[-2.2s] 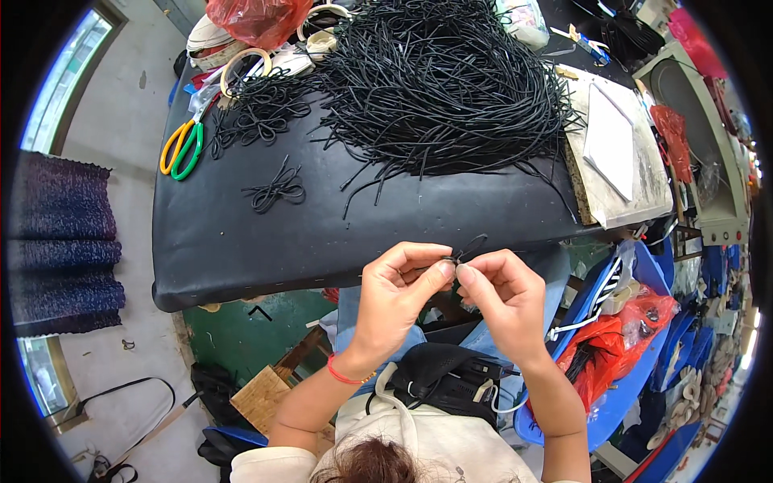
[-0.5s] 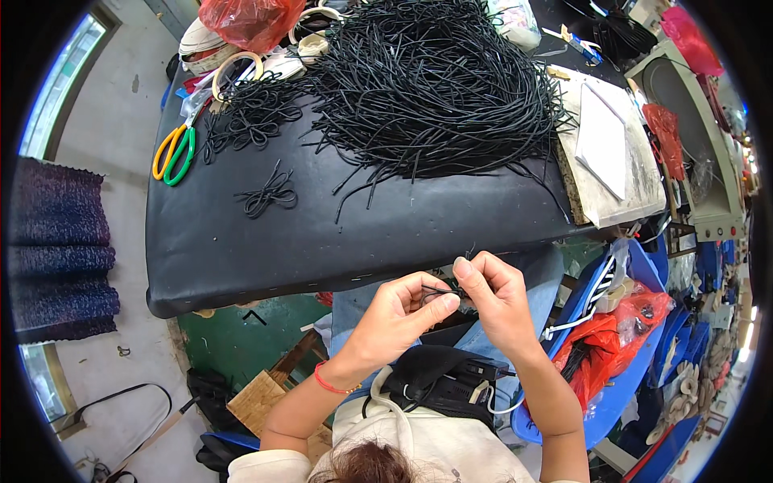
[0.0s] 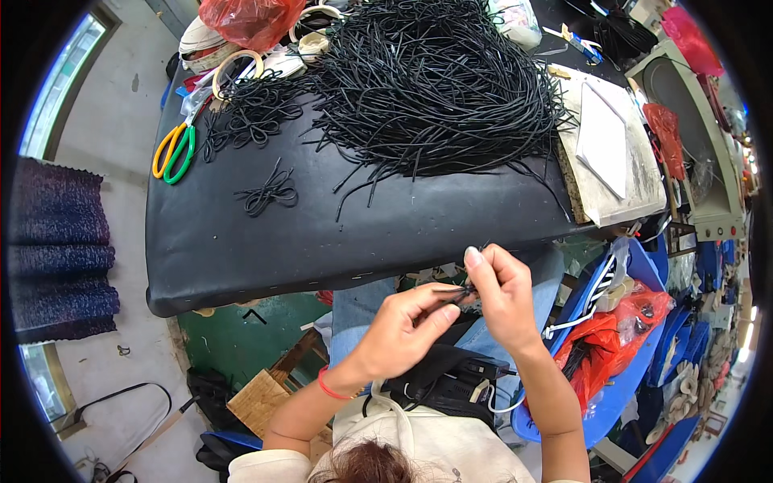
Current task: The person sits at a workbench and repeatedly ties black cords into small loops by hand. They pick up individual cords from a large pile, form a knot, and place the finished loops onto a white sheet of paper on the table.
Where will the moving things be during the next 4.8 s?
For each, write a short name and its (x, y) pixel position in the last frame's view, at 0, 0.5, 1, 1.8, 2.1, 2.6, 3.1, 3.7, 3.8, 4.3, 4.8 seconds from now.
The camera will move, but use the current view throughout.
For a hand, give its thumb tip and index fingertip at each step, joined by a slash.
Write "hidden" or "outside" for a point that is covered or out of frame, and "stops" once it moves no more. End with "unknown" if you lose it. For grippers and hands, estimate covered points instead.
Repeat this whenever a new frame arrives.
black cord tied into a bow: (463, 291) (448, 267) (445, 259) (449, 276) (453, 278) (461, 274) (471, 274) (464, 269) (461, 270) (423, 259) (434, 254)
left hand: (457, 310)/(466, 298) (444, 278)/(449, 280) (434, 259)/(444, 256) (450, 281)/(454, 290) (446, 280)/(455, 285) (460, 288)/(462, 277) (462, 290)/(463, 278) (447, 272)/(456, 267) (429, 254)/(453, 266) (403, 248)/(417, 254) (422, 259)/(428, 259)
right hand: (469, 254)/(475, 285) (462, 270)/(458, 270) (457, 281)/(449, 272) (472, 255)/(465, 256) (474, 249)/(464, 251) (471, 265)/(469, 270) (480, 247)/(479, 251) (484, 243)/(466, 264) (502, 234)/(461, 256) (485, 228)/(446, 247) (435, 261)/(439, 253)

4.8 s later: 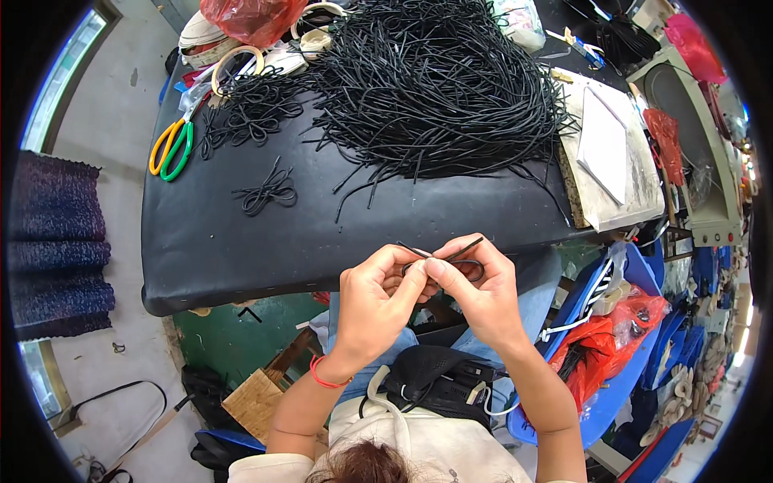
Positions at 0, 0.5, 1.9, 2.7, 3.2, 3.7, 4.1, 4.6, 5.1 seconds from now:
black cord tied into a bow: (435, 257) (289, 193) (233, 181) stops
black cord tied into a bow: hidden hidden (384, 224) (452, 290) (436, 261) (442, 266) (447, 298) (443, 286) (453, 285)
left hand: (422, 261)/(428, 261) (291, 203)/(291, 201) (394, 235)/(413, 234) (433, 291)/(442, 279) (425, 268)/(434, 251) (435, 280)/(419, 250) (443, 311)/(436, 259) (444, 297)/(442, 290) (443, 304)/(447, 292)
right hand: (436, 264)/(439, 256) (485, 203)/(483, 185) (461, 265)/(461, 248) (477, 262)/(473, 250) (448, 296)/(433, 281) (447, 261)/(458, 261) (452, 251)/(450, 256) (453, 265)/(447, 274) (459, 251)/(456, 257)

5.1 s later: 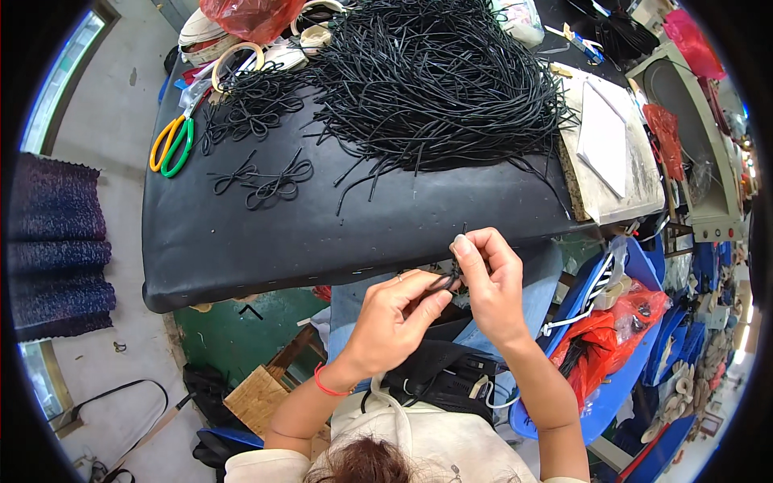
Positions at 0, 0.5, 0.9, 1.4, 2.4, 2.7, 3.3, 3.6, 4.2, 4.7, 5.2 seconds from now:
black cord tied into a bow: (454, 278) (448, 269) (443, 257) (428, 242) (454, 271) (455, 250) (447, 257) (243, 175) stops
black cord tied into a bow: hidden hidden hidden hidden hidden hidden hidden hidden (463, 233) (432, 233) (438, 248)
left hand: (445, 297)/(449, 285) (453, 278)/(452, 271) (436, 266)/(443, 266) (423, 239)/(434, 228) (442, 266)/(458, 261) (442, 255)/(449, 247) (425, 260)/(423, 262) (252, 177)/(234, 170) (421, 258)/(432, 248) (429, 244)/(440, 238) (432, 251)/(445, 254)
right hand: (460, 243)/(457, 250) (454, 248)/(456, 263) (455, 266)/(449, 260) (441, 275)/(436, 260) (485, 222)/(460, 241) (476, 247)/(461, 254) (465, 231)/(460, 244) (474, 156)/(468, 143) (503, 226)/(506, 205) (449, 252)/(443, 228) (457, 259)/(454, 238)

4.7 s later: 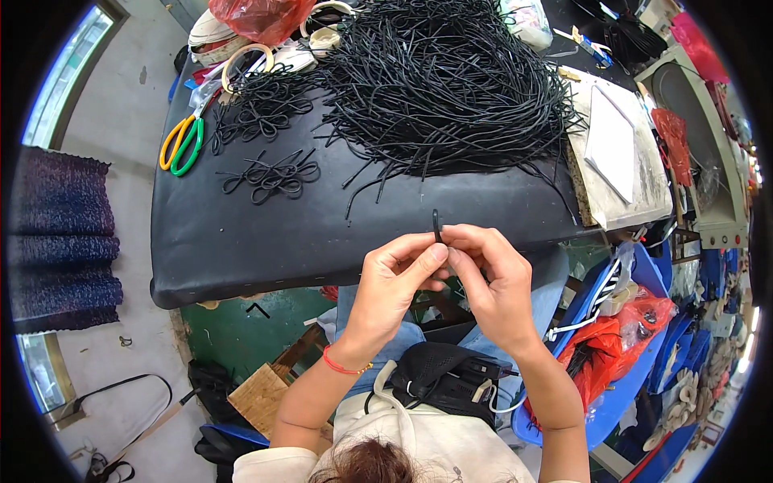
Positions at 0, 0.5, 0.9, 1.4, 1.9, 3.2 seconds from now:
black cord tied into a bow: (438, 235) (444, 250) (462, 276) (447, 252) (444, 252) (452, 283)
left hand: (435, 246)/(447, 241) (438, 253)/(451, 256) (442, 279)/(450, 272) (434, 259)/(444, 245) (443, 268)/(434, 247) (452, 293)/(454, 269)
right hand: (455, 255)/(449, 231) (462, 262)/(460, 241) (485, 259)/(477, 240) (457, 284)/(442, 271) (450, 261)/(464, 262) (467, 259)/(467, 270)

